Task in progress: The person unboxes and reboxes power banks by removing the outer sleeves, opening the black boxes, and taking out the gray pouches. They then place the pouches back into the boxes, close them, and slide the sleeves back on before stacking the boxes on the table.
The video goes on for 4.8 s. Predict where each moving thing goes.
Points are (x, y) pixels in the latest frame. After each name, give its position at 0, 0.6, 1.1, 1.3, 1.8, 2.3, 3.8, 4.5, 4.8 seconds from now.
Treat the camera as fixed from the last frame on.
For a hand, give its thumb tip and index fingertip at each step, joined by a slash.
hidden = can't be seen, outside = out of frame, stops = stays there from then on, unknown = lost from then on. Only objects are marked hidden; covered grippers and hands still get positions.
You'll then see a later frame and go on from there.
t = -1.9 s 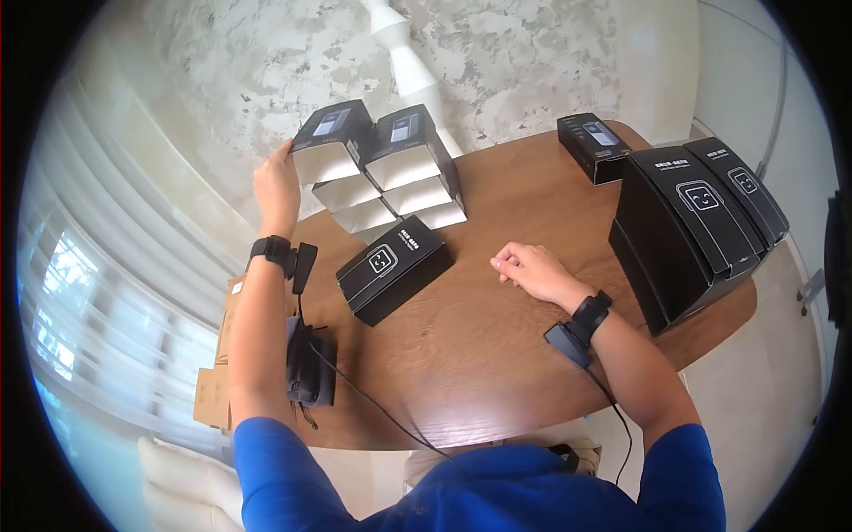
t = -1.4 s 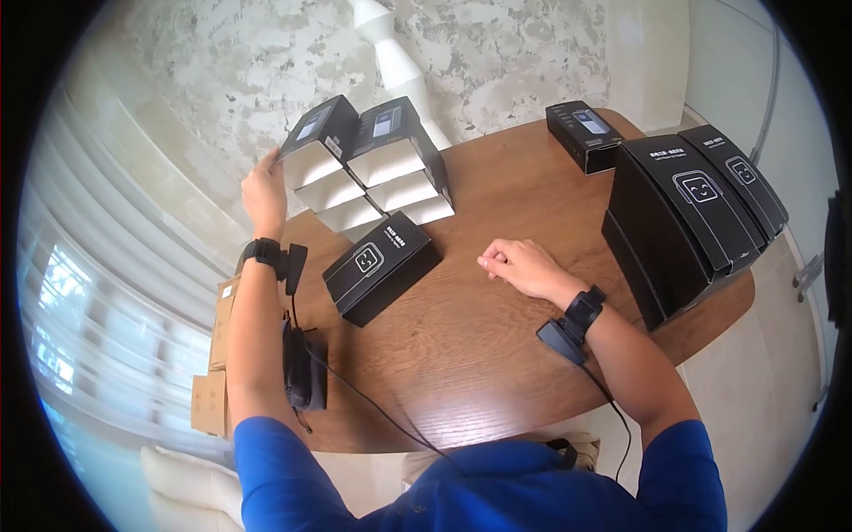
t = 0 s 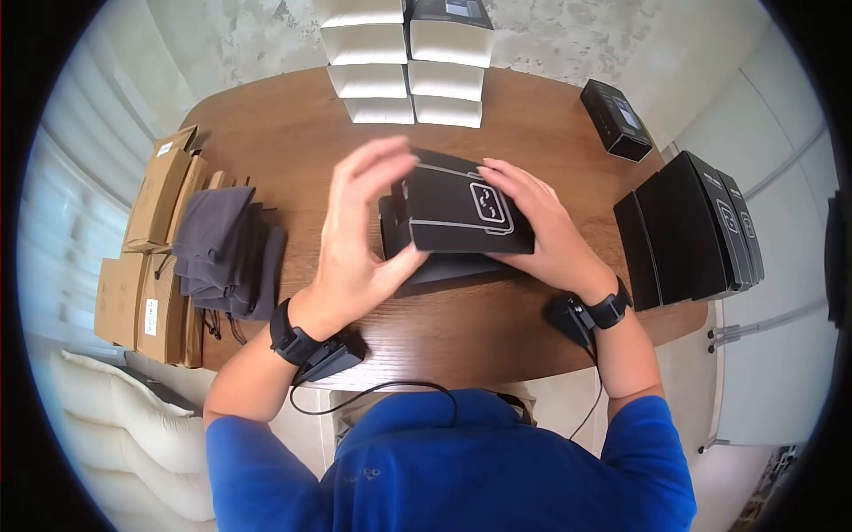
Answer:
black box with robot drawing: (455, 219) (458, 231) (433, 238) (432, 236) (435, 239) (422, 251) (445, 270) (437, 256) (440, 260)
gray drawstring pouch: hidden hidden (422, 229) (422, 229) (422, 229) (422, 229) (438, 210) (196, 131) (168, 166)
left hand: (427, 240)/(412, 156) (423, 234)/(422, 187) (364, 158)/(368, 187) (368, 171)/(376, 180) (402, 214)/(406, 184) (398, 216)/(398, 191) (427, 242)/(422, 165) (181, 172)/(154, 91) (177, 190)/(147, 143)
right hand: (486, 258)/(481, 174) (574, 152)/(554, 150) (541, 178)/(527, 233) (504, 315)/(483, 310) (496, 216)/(487, 189) (516, 226)/(509, 246) (503, 216)/(504, 211) (497, 218)/(498, 213) (494, 231)/(494, 226)

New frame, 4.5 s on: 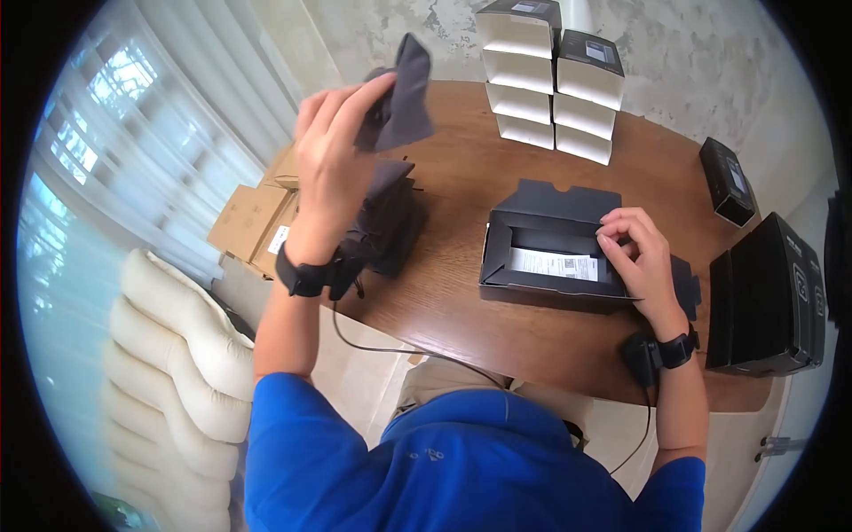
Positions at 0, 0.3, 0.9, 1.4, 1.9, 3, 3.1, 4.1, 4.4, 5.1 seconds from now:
black box with robot drawing: (552, 255) (553, 259) (552, 262) (551, 260) (549, 260) (562, 255) (564, 254) (546, 233) (542, 222) (570, 247)
gray drawstring pouch: (395, 101) (356, 120) (364, 174) stops
left hand: (367, 127)/(370, 61) (355, 141)/(343, 97) (328, 195)/(355, 169) (333, 203)/(365, 188) (362, 178)/(353, 149) (531, 206)/(539, 194) (531, 210)/(546, 196) (515, 216)/(530, 205) (513, 205)/(522, 193) (543, 242)/(555, 208)
right hand: (607, 237)/(608, 233) (602, 247)/(603, 243) (596, 259)/(598, 260) (593, 260)/(597, 258) (593, 259)/(597, 257) (602, 257)/(612, 209) (605, 252)/(618, 198) (679, 193)/(662, 218) (620, 243)/(607, 277) (668, 218)/(711, 183)

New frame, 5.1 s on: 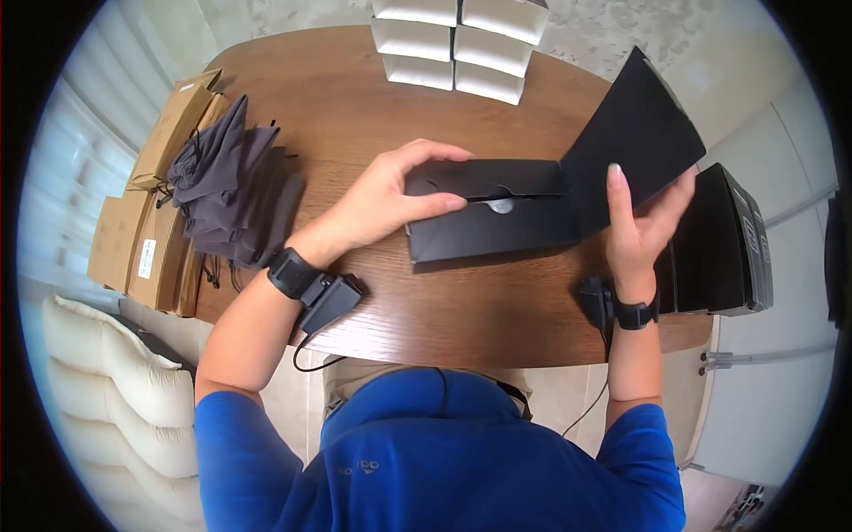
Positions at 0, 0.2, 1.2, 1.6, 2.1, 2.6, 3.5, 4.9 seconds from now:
black box with robot drawing: (493, 209) (496, 216) (500, 217) (501, 218) (504, 221) (531, 218) (500, 211) (780, 239)
left hand: (456, 205)/(466, 159) (462, 193)/(470, 163) (453, 164)/(472, 167) (453, 171)/(471, 171) (458, 188)/(466, 178) (463, 187)/(476, 203) (472, 198)/(476, 191) (487, 290)/(501, 271)
right hand: (615, 170)/(671, 134) (574, 206)/(586, 182) (509, 262)/(473, 251) (503, 269)/(481, 246) (487, 287)/(459, 255) (583, 148)/(578, 141) (557, 202)/(546, 129) (809, 269)/(793, 263)

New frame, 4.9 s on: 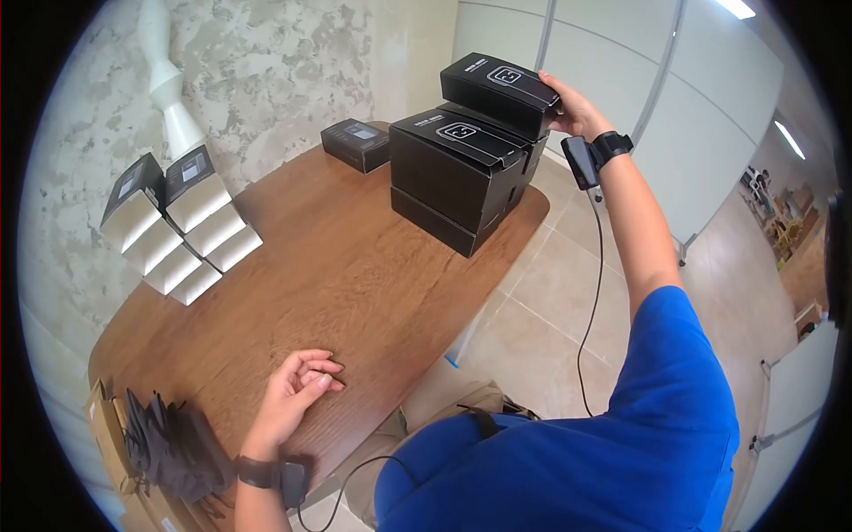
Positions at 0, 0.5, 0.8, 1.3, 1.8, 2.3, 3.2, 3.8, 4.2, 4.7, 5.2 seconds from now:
black box with robot drawing: (499, 90) (494, 101) (485, 102) stops
black printed power bank sleeve: (355, 144) (355, 144) (355, 144) (355, 144) (352, 143) (359, 142) (322, 187) (317, 282) (275, 320) (284, 334) (284, 327)
left hand: (326, 376)/(328, 355) (330, 380)/(332, 361) (329, 379)/(333, 362) (326, 372)/(333, 364) (328, 374)/(333, 366) (318, 367)/(327, 358) (319, 363)/(328, 358) (275, 336)/(278, 325) (294, 344)/(241, 315) (294, 375)/(264, 318) (289, 367)/(239, 327)
right hand: (541, 70)/(533, 84) (535, 83)/(534, 97) (542, 73)/(544, 81) (310, 267)/(293, 233) (326, 154)/(345, 125) (341, 137)/(375, 118) (302, 202)/(329, 164) (307, 332)/(343, 288) (305, 356)/(298, 352) (310, 341)/(260, 308) (316, 352)/(258, 306)

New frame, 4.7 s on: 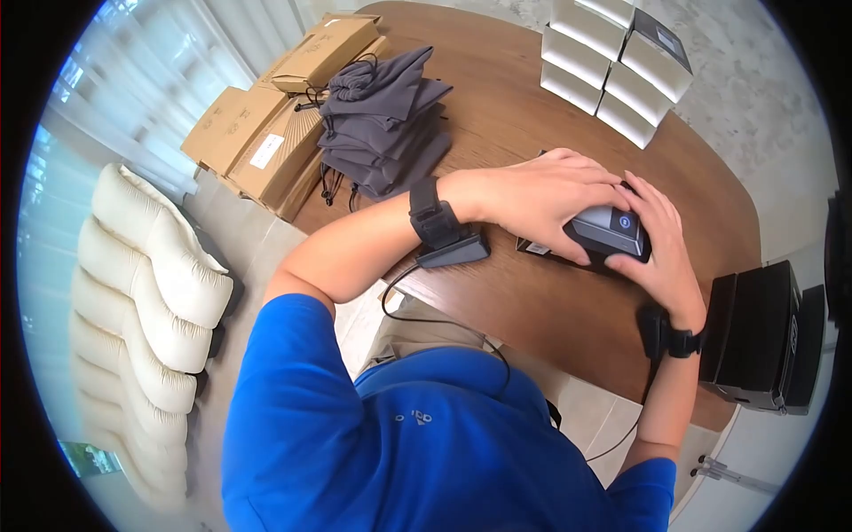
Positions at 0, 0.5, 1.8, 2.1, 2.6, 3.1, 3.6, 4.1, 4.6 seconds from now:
black printed power bank sleeve: (592, 219) (592, 213) (610, 227) (619, 211) (631, 179) (645, 179) (668, 193) (695, 191) (709, 179)
black box with robot drawing: hidden hidden hidden hidden hidden (552, 184) (600, 177) (580, 156) (596, 211)
left hand: (577, 259)/(625, 206) (584, 251)/(600, 175) (569, 257)/(604, 179) (570, 241)/(605, 172) (576, 220)/(607, 153) (571, 220)/(601, 122) (562, 207)/(591, 125) (535, 178)/(552, 102) (549, 235)/(580, 152)
right hand: (610, 262)/(623, 193) (599, 270)/(621, 188) (673, 200)/(659, 217) (686, 195)/(663, 203) (683, 206)/(657, 190) (712, 203)/(694, 185) (727, 213)/(716, 201) (735, 230)/(730, 222) (741, 228)/(731, 215)

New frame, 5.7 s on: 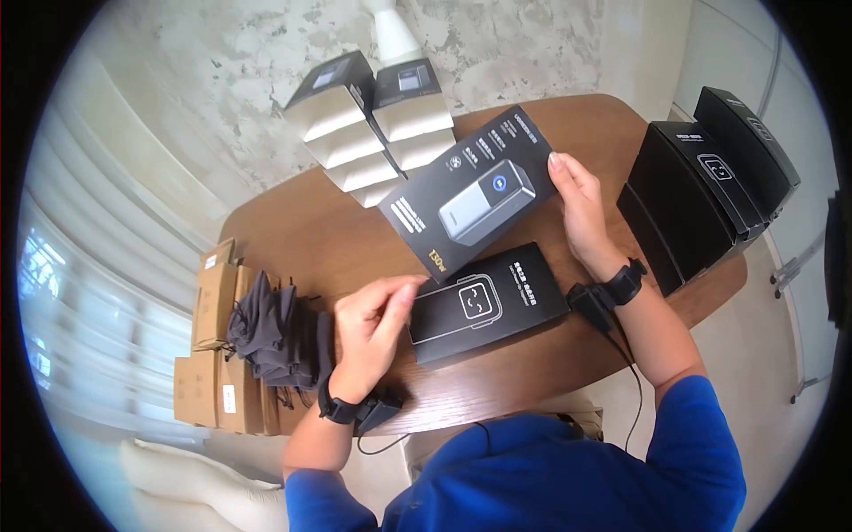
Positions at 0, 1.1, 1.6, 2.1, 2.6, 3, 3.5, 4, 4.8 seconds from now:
black printed power bank sleeve: (473, 193) (401, 43) (389, 64) (389, 79) (389, 79) hidden hidden hidden hidden
black box with robot drawing: (486, 303) (486, 303) (486, 303) (486, 303) (484, 299) (465, 285) (465, 284) (464, 282) (447, 265)
left hand: (411, 287)/(420, 282) (408, 46)/(411, 50) (397, 56)/(399, 60) (451, 110)/(453, 135) (447, 354)/(438, 265) (440, 333)/(426, 258) (429, 295)/(375, 228) (383, 258)/(393, 274) (437, 328)/(419, 265)
right hand: (553, 157)/(530, 164) (522, 187)/(519, 189) (516, 203)/(517, 201) (515, 208)/(515, 206) (511, 207)/(506, 204) (489, 311)/(463, 249) (495, 242)/(486, 175) (540, 175)/(523, 172) (554, 170)/(480, 225)

